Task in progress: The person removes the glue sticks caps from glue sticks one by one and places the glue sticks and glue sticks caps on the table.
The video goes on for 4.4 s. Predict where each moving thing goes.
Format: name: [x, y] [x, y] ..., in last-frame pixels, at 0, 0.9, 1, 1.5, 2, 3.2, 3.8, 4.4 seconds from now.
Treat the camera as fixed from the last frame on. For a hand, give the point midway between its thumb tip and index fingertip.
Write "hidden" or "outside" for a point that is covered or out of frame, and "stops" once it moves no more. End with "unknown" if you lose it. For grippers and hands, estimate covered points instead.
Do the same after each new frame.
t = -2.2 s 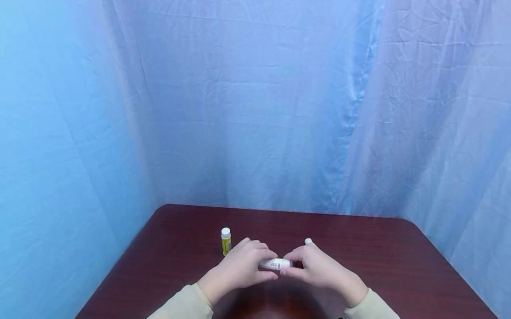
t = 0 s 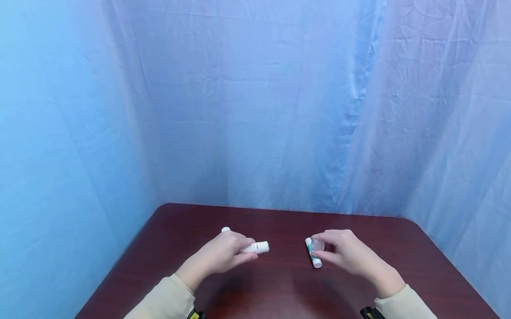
clear glue stick cap: [318, 245] [320, 245] [319, 245] [313, 241] [306, 234] [300, 236] [297, 241] [295, 244]
right hand: [314, 250] [319, 248] [318, 247] [313, 243] [305, 237] [298, 238] [295, 243] [294, 246]

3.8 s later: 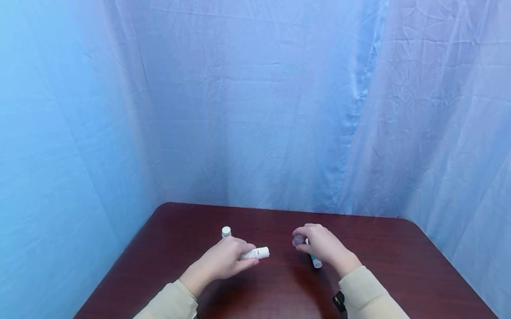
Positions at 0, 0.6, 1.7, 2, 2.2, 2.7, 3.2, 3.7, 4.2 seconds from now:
white glue stick: [254, 254] [253, 255] [252, 254] [252, 253] [252, 253] [252, 253] [253, 246] [250, 239] [253, 235]
clear glue stick cap: [298, 241] [296, 245] [293, 249] stops
left hand: [256, 259] [255, 260] [254, 259] [254, 259] [254, 259] [254, 258] [257, 248] [254, 242] [258, 237]
right hand: [296, 243] [294, 247] [292, 251] [291, 252] [291, 253] [291, 248] [291, 240] [296, 238] [298, 239]

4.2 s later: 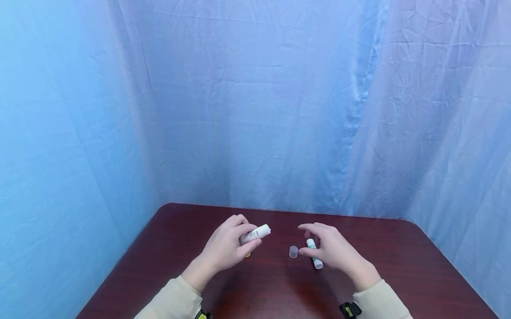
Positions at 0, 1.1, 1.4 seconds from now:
white glue stick: [255, 235] [266, 230] [267, 233]
left hand: [260, 237] [270, 233] [271, 234]

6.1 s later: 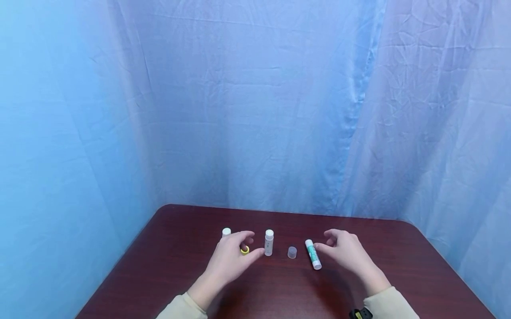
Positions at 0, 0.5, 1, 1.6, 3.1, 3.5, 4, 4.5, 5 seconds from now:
green glue stick: [313, 255] [313, 255] [313, 255] [312, 255] [311, 241] [310, 240] [312, 244] [314, 256] [312, 257]
white glue stick cap: [309, 243] [309, 243] [309, 243] [308, 243] [304, 230] [303, 227] [303, 232] [304, 243] [301, 246]
left hand: [261, 242] [261, 244] [260, 245] [261, 250] [266, 247] [267, 246] [271, 251] stops
right hand: [321, 240] [317, 245] [312, 253] [311, 258] [309, 242] [307, 240] [308, 245] [309, 257] [307, 259]

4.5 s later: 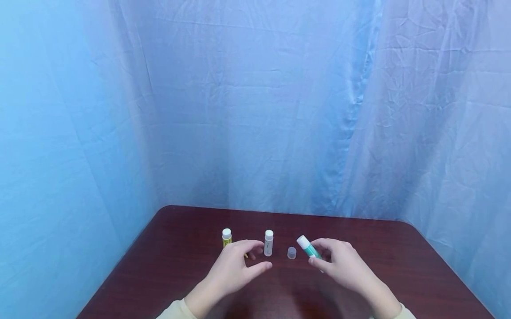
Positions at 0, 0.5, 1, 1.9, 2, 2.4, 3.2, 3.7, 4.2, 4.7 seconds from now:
green glue stick: [313, 254] [311, 256] [307, 258] [298, 266] [297, 266] [297, 267] [296, 271] [295, 272] [293, 272] [310, 261]
white glue stick cap: [303, 242] [300, 245] [294, 248] [284, 259] [284, 259] [283, 261] [282, 265] [280, 266] [278, 267] [257, 251]
left hand: [269, 255] [271, 253] [279, 250] [288, 260] [288, 261] [287, 263] [287, 267] [287, 272] [285, 274] [263, 261]
right hand: [309, 256] [307, 258] [301, 260] [294, 269] [294, 270] [294, 272] [291, 279] [289, 280] [288, 281] [304, 265]

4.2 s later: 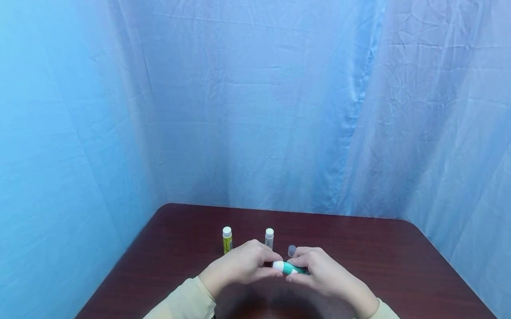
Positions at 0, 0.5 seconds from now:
green glue stick: [293, 270] [310, 259]
white glue stick cap: [278, 266] [257, 249]
left hand: [285, 273] [263, 259]
right hand: [288, 279] [304, 263]

